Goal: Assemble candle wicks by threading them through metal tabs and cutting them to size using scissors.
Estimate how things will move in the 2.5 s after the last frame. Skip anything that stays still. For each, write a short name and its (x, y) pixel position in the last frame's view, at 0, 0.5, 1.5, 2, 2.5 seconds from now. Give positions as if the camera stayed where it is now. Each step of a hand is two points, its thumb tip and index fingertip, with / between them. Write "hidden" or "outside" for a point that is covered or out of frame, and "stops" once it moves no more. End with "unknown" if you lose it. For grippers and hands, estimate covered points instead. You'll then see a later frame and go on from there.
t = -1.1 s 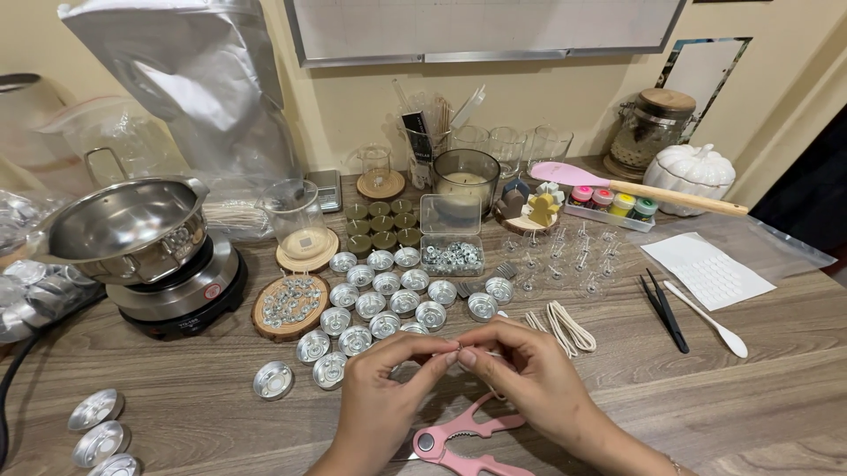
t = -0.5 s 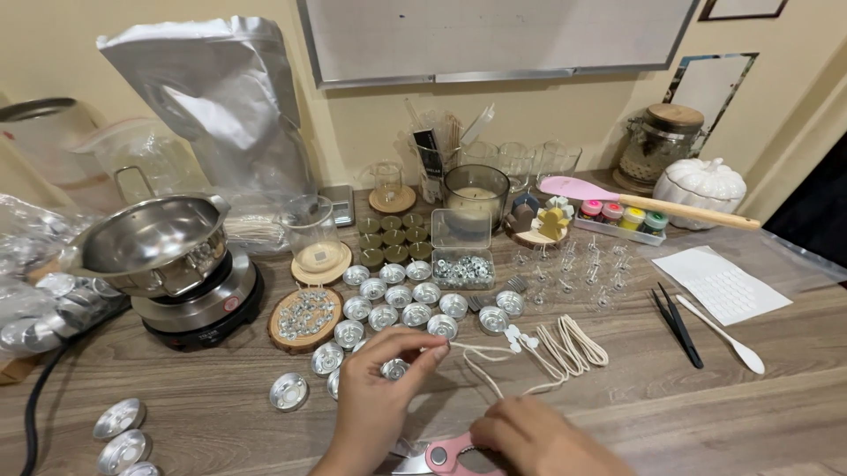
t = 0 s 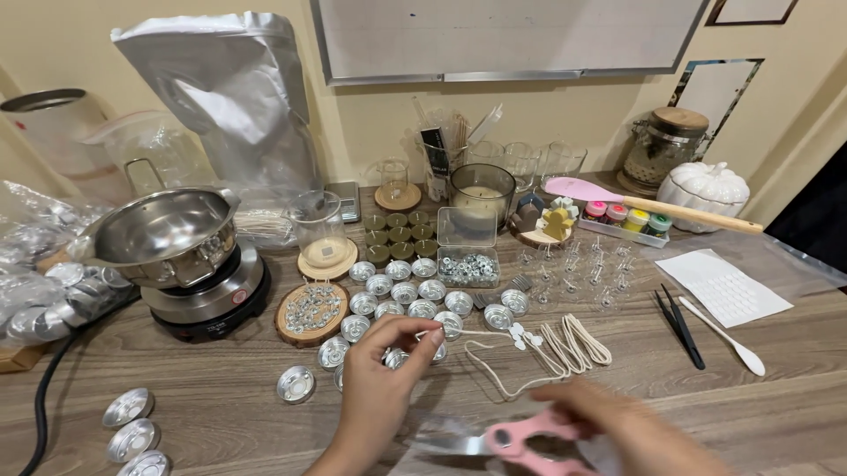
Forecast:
pink-handled scissors: (511, 439) (489, 401) (479, 371) (481, 445) (463, 438)
short wick with metal tab: (431, 331) (418, 318) (416, 319) (256, 321) (287, 307)
left hand: (437, 339)/(439, 330) (427, 324)/(428, 321) (426, 322)/(431, 319) (250, 322)/(246, 323) (286, 312)/(277, 309)
right hand: (567, 470)/(542, 395) (504, 437)/(495, 413) (477, 418)/(469, 391) (531, 444)/(501, 406) (548, 420)/(520, 386)

